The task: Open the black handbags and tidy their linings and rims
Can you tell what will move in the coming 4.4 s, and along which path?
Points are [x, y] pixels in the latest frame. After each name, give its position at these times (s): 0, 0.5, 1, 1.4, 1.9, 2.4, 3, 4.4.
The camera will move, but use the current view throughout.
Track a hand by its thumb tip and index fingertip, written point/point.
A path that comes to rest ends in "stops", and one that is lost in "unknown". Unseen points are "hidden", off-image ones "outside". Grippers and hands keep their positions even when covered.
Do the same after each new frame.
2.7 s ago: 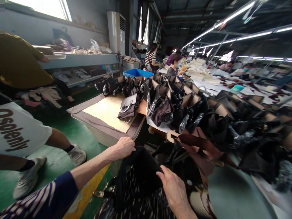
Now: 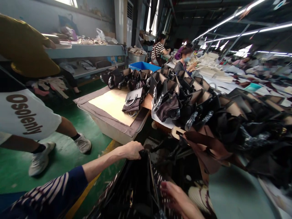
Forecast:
black handbag: [137, 189] [143, 178] [151, 173] [152, 172] [152, 174] [150, 175] [146, 174] [145, 176]
left hand: [139, 158]/[141, 158] [143, 144]/[144, 145] [143, 149]/[151, 141] [146, 149]/[148, 147] [148, 145]/[145, 146] [149, 147]/[146, 148] [151, 148]/[148, 150] [147, 152]/[149, 147]

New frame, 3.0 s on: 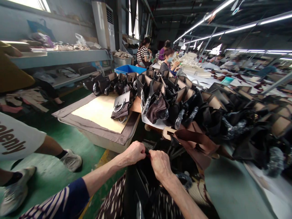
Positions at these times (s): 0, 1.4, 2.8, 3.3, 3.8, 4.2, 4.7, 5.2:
black handbag: [141, 186] [139, 188] [139, 189] [137, 190] [134, 192] [131, 190] [131, 191] [131, 196]
left hand: [143, 155]/[141, 158] [139, 160]/[141, 154] [127, 174]/[128, 175] [123, 180]/[125, 177] [121, 172]/[116, 183] [117, 174]/[116, 182] [121, 168]/[117, 178] [123, 168]/[118, 179]
right hand: [151, 154]/[150, 158] [142, 158]/[142, 160] [149, 156]/[151, 159] [143, 155]/[146, 160] [141, 155]/[143, 160] [137, 155]/[134, 158] [131, 158]/[136, 161] [129, 165]/[132, 167]

